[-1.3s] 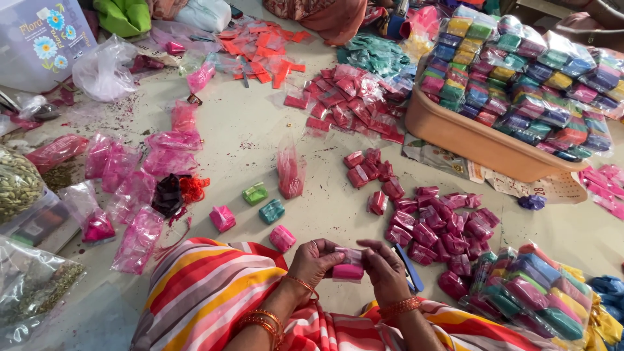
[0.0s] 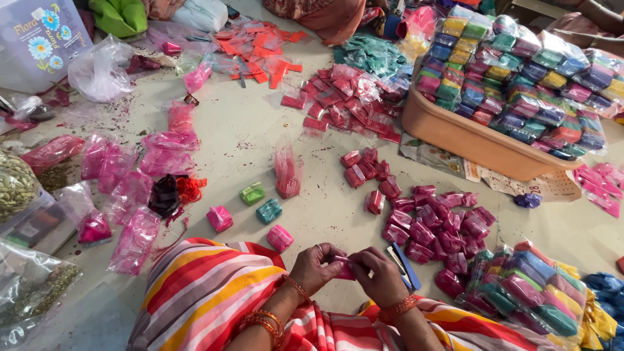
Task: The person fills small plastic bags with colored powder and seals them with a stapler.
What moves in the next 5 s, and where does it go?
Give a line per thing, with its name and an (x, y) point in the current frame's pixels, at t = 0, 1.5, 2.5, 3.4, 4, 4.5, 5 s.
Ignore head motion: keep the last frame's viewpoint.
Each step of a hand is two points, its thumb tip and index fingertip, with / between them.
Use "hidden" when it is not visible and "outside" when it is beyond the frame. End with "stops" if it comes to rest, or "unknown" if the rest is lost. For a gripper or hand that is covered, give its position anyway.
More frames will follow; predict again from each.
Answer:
blue stapler: (404, 267) (343, 270) (391, 272) stops
small clear bag of red powder: (288, 183) (288, 183) (288, 183) (292, 191) (336, 255) (328, 267) (342, 256)
left hand: (342, 262)/(343, 257) (332, 266)/(337, 263) (325, 260)/(322, 253) (301, 243)/(275, 229) (306, 240)/(288, 230) (310, 238)/(334, 244) (318, 245)/(316, 230)
right hand: (352, 267)/(351, 259) (346, 279)/(347, 262) (360, 258)/(360, 251) (306, 188)/(308, 181) (345, 247)/(346, 239) (372, 248)/(368, 233) (367, 228)/(371, 216)

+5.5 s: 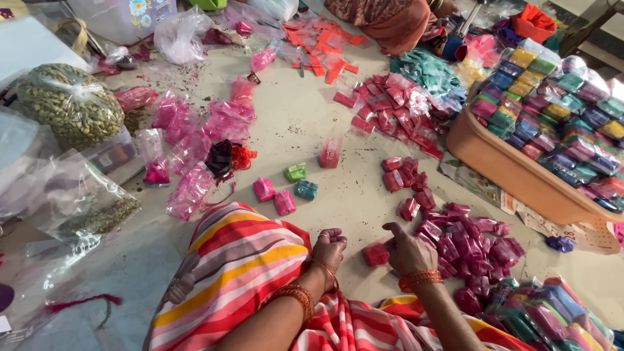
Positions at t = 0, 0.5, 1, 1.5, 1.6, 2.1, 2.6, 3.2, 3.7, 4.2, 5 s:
small clear bag of red powder: (376, 254) (369, 249) (378, 259) (384, 269) (386, 272) (391, 291) (389, 289) (394, 290) (398, 282) (396, 282) (384, 260)
left hand: (344, 242)/(341, 232) (366, 238)/(371, 227) (372, 239)/(383, 235) (382, 247)/(391, 239) (383, 249)/(393, 244) (388, 262)/(397, 268) (385, 257)/(394, 269) (394, 275)/(401, 272) (397, 275)/(388, 260) (393, 267)/(391, 259) (377, 238)/(380, 240)
right hand: (386, 246)/(387, 227) (401, 231)/(403, 217) (408, 247)/(409, 240) (406, 244)/(405, 237) (406, 244)/(405, 238) (400, 239)/(397, 238) (414, 269)/(408, 253) (411, 263)/(414, 257) (411, 249)/(416, 246) (411, 248)/(416, 246) (404, 258)/(404, 251)

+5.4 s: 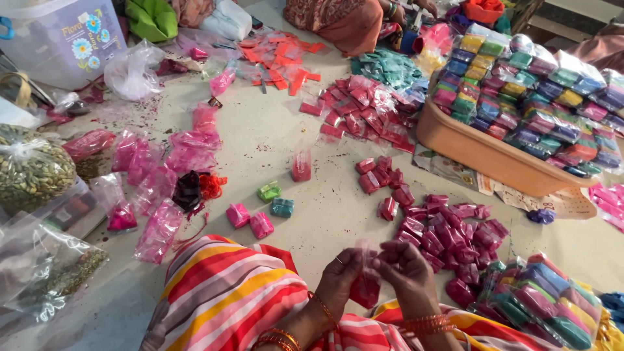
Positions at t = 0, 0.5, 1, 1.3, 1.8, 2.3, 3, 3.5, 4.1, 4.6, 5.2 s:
small clear bag of red powder: (366, 287) (358, 272) (356, 276) (351, 275) (351, 265) stops
left hand: (355, 254)/(367, 254) (356, 254)/(363, 252) (364, 264)/(364, 260) (359, 264)/(359, 262) (351, 259)/(346, 254) (348, 259)/(345, 253) (340, 260)/(346, 253) (344, 265)/(342, 259) (338, 261)/(342, 259) (358, 272)/(349, 252) (349, 257)/(348, 253)
right hand: (379, 263)/(382, 247) (373, 267)/(381, 259) (379, 260)/(379, 252) (368, 260)/(368, 256) (360, 259)/(369, 257) (363, 260)/(363, 256) (367, 266)/(364, 258) (359, 266)/(361, 259) (363, 269)/(360, 260) (361, 262)/(358, 257) (361, 263)/(364, 259)

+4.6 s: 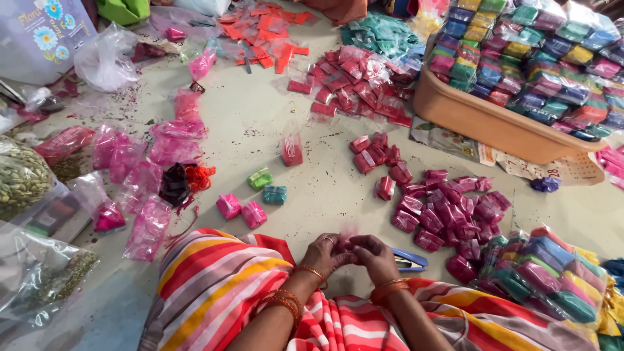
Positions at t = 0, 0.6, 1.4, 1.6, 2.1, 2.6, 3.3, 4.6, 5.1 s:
small clear bag of red powder: (347, 251) (349, 252) (351, 245) (348, 246) (352, 243) (352, 246) (350, 257) (351, 266) (351, 270)
left hand: (354, 258)/(344, 238) (344, 243)/(343, 239) (340, 235)/(347, 228) (340, 235)/(348, 229) (345, 240)/(347, 230) (349, 242)/(346, 235) (344, 249)/(340, 246) (344, 238)/(349, 245) (350, 249)/(352, 251)

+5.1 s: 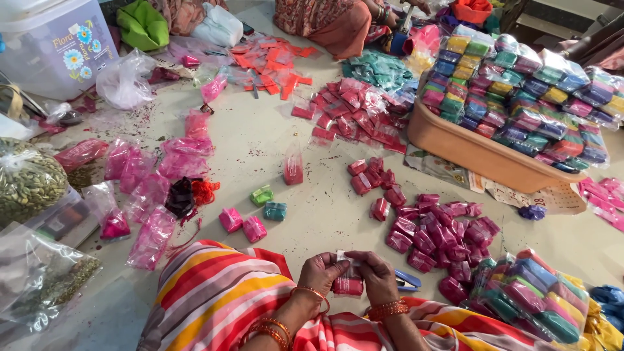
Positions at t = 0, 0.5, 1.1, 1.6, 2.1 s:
right hand: (357, 265)/(350, 255) (360, 263)/(357, 255) (362, 265)/(357, 260) stops

